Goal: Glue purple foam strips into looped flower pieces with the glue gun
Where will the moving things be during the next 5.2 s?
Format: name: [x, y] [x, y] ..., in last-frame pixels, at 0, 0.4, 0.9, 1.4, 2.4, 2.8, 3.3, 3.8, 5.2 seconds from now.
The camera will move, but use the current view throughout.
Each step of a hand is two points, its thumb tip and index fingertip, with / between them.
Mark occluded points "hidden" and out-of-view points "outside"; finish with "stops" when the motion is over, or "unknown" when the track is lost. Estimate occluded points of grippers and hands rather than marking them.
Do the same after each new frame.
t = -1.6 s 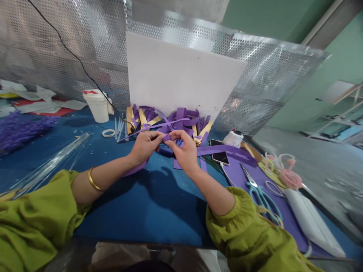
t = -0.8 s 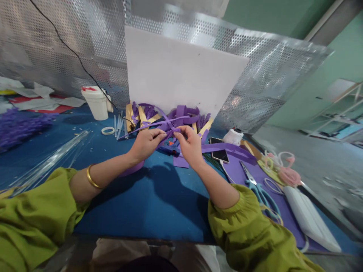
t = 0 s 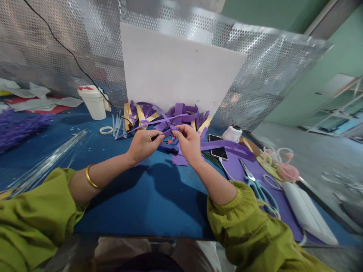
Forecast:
left hand: [164, 136]/[163, 143] [160, 132]/[161, 137] [165, 131]/[164, 142] [167, 133]/[166, 139] [163, 135]/[163, 142] [160, 132]/[161, 137] [164, 133]/[167, 136] [166, 131]/[167, 138] [160, 132]/[161, 137]
right hand: [174, 130]/[173, 131] [164, 137]/[165, 135] [167, 134]/[167, 126] [171, 132]/[171, 131] [172, 131]/[172, 129] [163, 139]/[164, 137] [167, 136]/[166, 127] [170, 134]/[169, 132] [171, 133]/[170, 131]

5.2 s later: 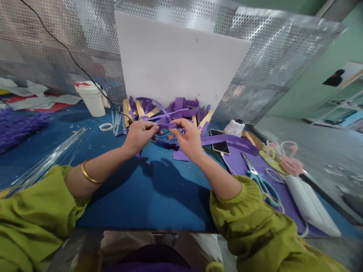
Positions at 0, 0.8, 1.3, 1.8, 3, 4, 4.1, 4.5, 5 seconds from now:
left hand: [159, 127]/[161, 133] [164, 128]/[164, 136] [165, 131]/[166, 134] [171, 144]/[164, 128] [165, 133]/[159, 134] [163, 130]/[166, 131] [163, 130]/[166, 131] [162, 132]/[165, 132] [163, 137]/[168, 133]
right hand: [171, 128]/[170, 126] [166, 132]/[161, 125] [174, 127]/[172, 126] [172, 129]/[171, 128] [173, 127]/[172, 127] [166, 132]/[163, 125] [166, 132]/[163, 125] [166, 134]/[164, 131] [173, 128]/[173, 126]

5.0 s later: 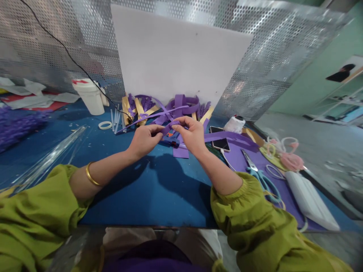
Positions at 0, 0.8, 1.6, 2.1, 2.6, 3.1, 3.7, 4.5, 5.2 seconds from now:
twisted purple foam strip: [167, 129] [163, 129] [167, 130] [170, 129] [171, 125] [173, 125] [169, 125] [167, 129] [157, 134]
left hand: [162, 134]/[168, 131] [163, 126]/[163, 128] [165, 131]/[167, 130] [172, 134]/[168, 130] [167, 130]/[165, 130] [170, 134]/[161, 127] [163, 127]/[158, 129] [165, 126]/[161, 127] [167, 130]/[158, 137]
right hand: [173, 126]/[173, 124] [164, 133]/[163, 128] [163, 134]/[159, 123] [168, 131]/[163, 126] [169, 128]/[167, 123] [171, 126]/[170, 123] [168, 128]/[168, 125] [164, 131]/[161, 126] [161, 139]/[158, 134]

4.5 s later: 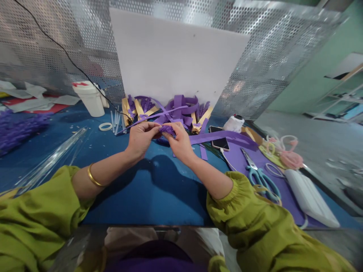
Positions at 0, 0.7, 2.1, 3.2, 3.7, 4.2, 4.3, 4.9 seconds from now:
twisted purple foam strip: [166, 129] [157, 134] [158, 138] hidden hidden hidden hidden hidden
left hand: [164, 127]/[161, 128] [166, 130]/[158, 137] [161, 123]/[158, 142] [171, 134]/[165, 142] [171, 139]/[169, 142] unknown
right hand: [164, 132]/[161, 127] [161, 139]/[158, 134] [161, 137]/[162, 140] [157, 131]/[160, 125] [158, 131]/[157, 140] [144, 167]/[147, 137] [144, 176]/[145, 144] [140, 184]/[136, 152]

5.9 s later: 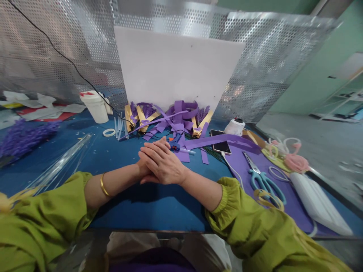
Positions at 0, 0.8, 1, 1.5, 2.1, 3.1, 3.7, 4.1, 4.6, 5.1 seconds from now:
twisted purple foam strip: hidden hidden hidden hidden [167, 137] [215, 155] stops
long purple foam strip: hidden hidden hidden hidden hidden [178, 109] [165, 101] [168, 153] [157, 154] [167, 153]
left hand: [165, 163]/[162, 144] [159, 159]/[149, 141] [163, 158]/[156, 142] [156, 135]/[160, 133] [162, 132]/[174, 146] [179, 150]/[179, 156] [150, 123]/[152, 125] [171, 149]/[163, 159] [139, 153]/[136, 152] [166, 153]/[163, 155]
right hand: [139, 186]/[137, 156] [140, 186]/[136, 156] [140, 184]/[137, 155] [145, 157]/[148, 136] [179, 140]/[175, 130] [176, 99]/[177, 100] [173, 96]/[177, 91] [176, 155]/[169, 140] [178, 153]/[176, 147] [171, 151]/[167, 142]

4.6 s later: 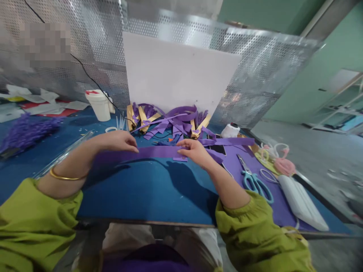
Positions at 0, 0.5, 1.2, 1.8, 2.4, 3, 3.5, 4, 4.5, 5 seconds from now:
long purple foam strip: [157, 152] [167, 152] [162, 153] [168, 149] [168, 150] [168, 152] [165, 154] [165, 157] [167, 152] [169, 149]
left hand: [141, 150]/[137, 149] [167, 151]/[163, 154] [167, 148]/[164, 154] [166, 151]/[163, 159] [166, 153]/[165, 159] [166, 154]/[165, 159] [166, 152]/[166, 159] [168, 149]/[167, 162] [169, 151]/[164, 161] [167, 151]/[163, 163]
right hand: [177, 152]/[175, 147] [171, 149]/[168, 141] [167, 153]/[164, 152] [171, 149]/[174, 150] [171, 148]/[176, 150] [171, 148]/[172, 149] [165, 154]/[166, 152] [169, 151]/[167, 151] [174, 147]/[174, 149] [178, 144]/[178, 146]

